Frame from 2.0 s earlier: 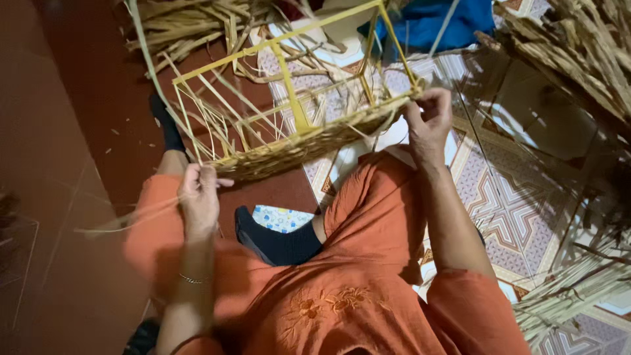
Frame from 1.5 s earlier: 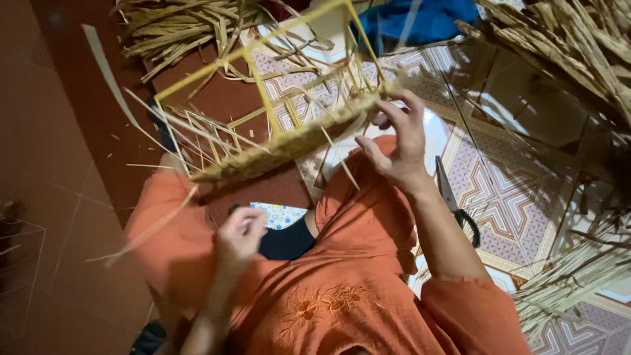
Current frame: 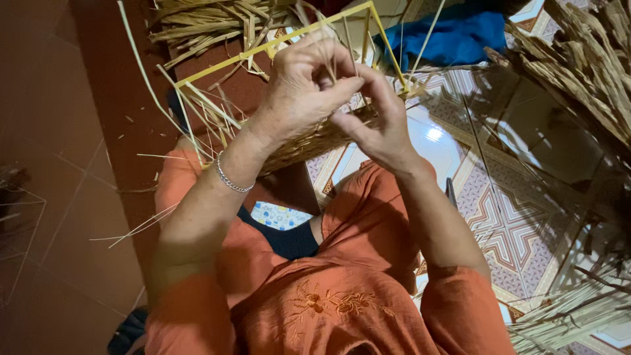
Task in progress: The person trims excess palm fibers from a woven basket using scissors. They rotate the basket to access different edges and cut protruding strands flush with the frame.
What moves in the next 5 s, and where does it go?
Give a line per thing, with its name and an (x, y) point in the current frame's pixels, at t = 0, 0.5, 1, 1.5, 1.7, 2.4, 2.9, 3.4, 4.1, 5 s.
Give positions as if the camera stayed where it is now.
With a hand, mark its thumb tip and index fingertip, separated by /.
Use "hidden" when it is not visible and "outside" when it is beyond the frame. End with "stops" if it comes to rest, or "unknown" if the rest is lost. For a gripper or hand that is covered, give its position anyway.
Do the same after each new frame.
woven basket with yellow frame: (291, 97) (290, 94) (288, 103) (292, 89) (294, 90) (299, 118) (314, 150) (317, 147) (322, 146) (320, 141)
left hand: (358, 78)/(341, 80) (318, 113)/(315, 106) (252, 92)/(241, 61) (330, 119)/(323, 61) (366, 102)/(364, 58) (368, 147)/(363, 147) (385, 194)/(387, 186) (385, 189)/(394, 183) (389, 189)/(400, 179) (399, 189)/(401, 176)
right hand: (336, 112)/(348, 67) (350, 94)/(344, 89) (362, 89)/(350, 86) (349, 89)/(342, 83) (338, 98)/(339, 88) (374, 145)/(378, 134) (417, 182)/(404, 194) (410, 184)/(404, 201) (410, 190)/(404, 200) (430, 190)/(414, 204)

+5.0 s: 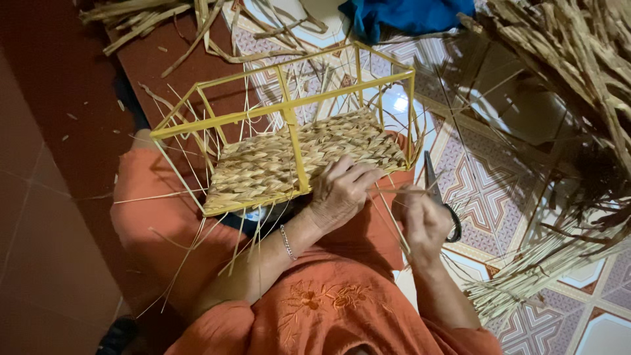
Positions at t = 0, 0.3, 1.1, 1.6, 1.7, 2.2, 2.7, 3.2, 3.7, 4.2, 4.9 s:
woven basket with yellow frame: (291, 138) (284, 137) (268, 86) (260, 80) (260, 79) (268, 87) (271, 84) (271, 83) (271, 85) (276, 80) (284, 72)
left hand: (380, 185)/(381, 172) (363, 166)/(351, 167) (369, 64)/(368, 40) (357, 30)/(348, 31) (337, 40)/(330, 41) (307, 112)/(290, 106) (293, 115)/(287, 112) (325, 137)/(315, 133) (319, 133)/(316, 132) (313, 138)/(324, 130) (339, 94)/(344, 98)
right hand: (413, 190)/(396, 203) (393, 106)/(383, 123) (374, 73)/(384, 28) (334, 85)/(354, 39) (335, 89)/(351, 52) (335, 108)/(343, 104) (346, 118)/(352, 118) (355, 119)/(363, 119) (355, 125)/(364, 122) (360, 117)/(375, 126) (363, 109)/(372, 123)

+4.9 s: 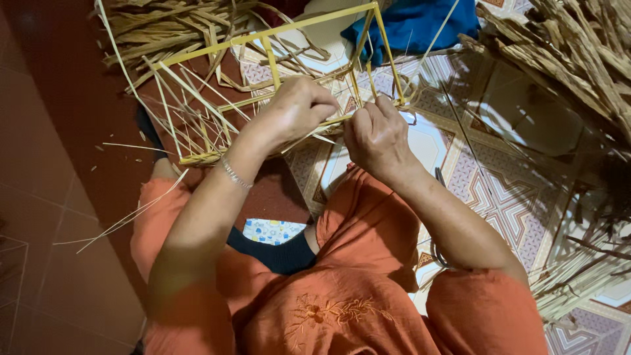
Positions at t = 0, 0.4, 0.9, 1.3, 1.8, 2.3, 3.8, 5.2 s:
woven basket with yellow frame: (278, 91) (281, 85) (281, 88) (280, 87) (273, 93) (266, 98) (262, 94) (267, 92)
left hand: (330, 105)/(336, 109) (335, 114)/(337, 113) (338, 115)/(337, 114) (337, 109)/(333, 112) (328, 110)/(316, 114) (298, 80)/(304, 66) (276, 84)/(272, 62) (313, 128)/(310, 119)
right hand: (353, 117)/(362, 129) (354, 117)/(359, 125) (354, 115)/(359, 124) (352, 115)/(354, 121) (393, 92)/(393, 74) (389, 100)/(372, 107) (372, 90)/(372, 88) (359, 112)/(361, 74)

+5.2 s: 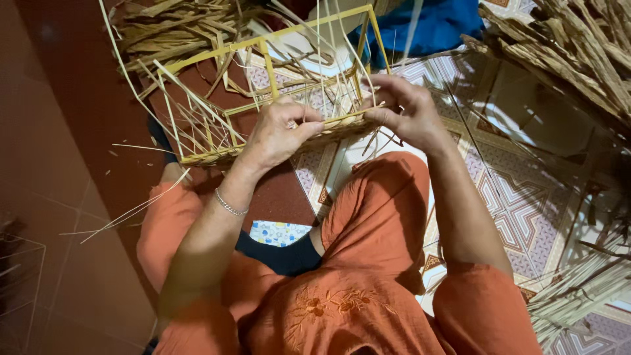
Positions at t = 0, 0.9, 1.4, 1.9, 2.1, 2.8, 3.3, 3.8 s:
woven basket with yellow frame: (276, 94) (330, 80) (320, 82) (323, 76) (320, 73) (322, 80) stops
left hand: (321, 129)/(317, 120) (250, 195)/(217, 166) (237, 162)/(236, 155) (233, 179)/(251, 201) (267, 200)/(270, 190) (286, 120)/(287, 114) (293, 122)/(286, 111) (292, 130)/(284, 95)
right hand: (366, 113)/(368, 77) (449, 42)/(441, 45) (347, 118)/(342, 99) (320, 115)/(314, 91) (325, 100)/(320, 81) (330, 101)/(321, 91) (312, 125)/(309, 102) (309, 111)/(303, 108)

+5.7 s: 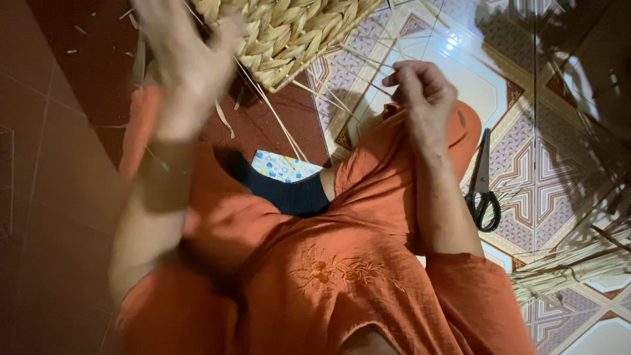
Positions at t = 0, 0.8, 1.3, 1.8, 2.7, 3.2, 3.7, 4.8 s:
woven basket with yellow frame: (286, 25) (281, 27) (285, 8) outside outside outside outside outside
left hand: (258, 56)/outside (284, 82)/(256, 20) (287, 78)/(259, 15) (295, 74)/(262, 12) (241, 42)/(229, 40) (238, 38)/(230, 41) (212, 26)/(207, 28) outside
right hand: (395, 72)/(386, 68) (304, 100)/(314, 102) (313, 108)/(325, 116) (318, 103)/(322, 93) (460, 22)/outside outside/(456, 5) (488, 3)/outside outside

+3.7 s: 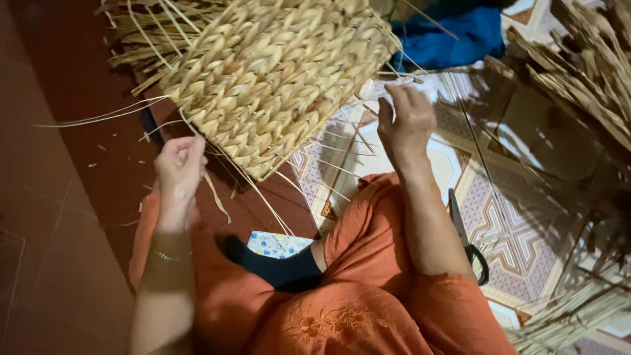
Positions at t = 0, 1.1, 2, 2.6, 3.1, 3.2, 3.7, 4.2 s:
woven basket with yellow frame: (276, 79) (180, 64) (364, 121) (355, 109) (363, 101) (363, 107) (361, 117) (363, 124)
left hand: (202, 140)/(198, 142) (34, 92)/(64, 84) (314, 210)/(317, 207) (320, 252)/(323, 254) (352, 152)/(339, 107) (361, 144)/(359, 124) (349, 155)/(348, 150) (341, 210)/(323, 163)
right hand: (384, 100)/(391, 85) outside (472, 74)/(447, 75) (455, 115)/(459, 104) (330, 173)/(345, 115) (328, 173)/(347, 119) (350, 173)/(355, 141) (348, 166)/(341, 155)

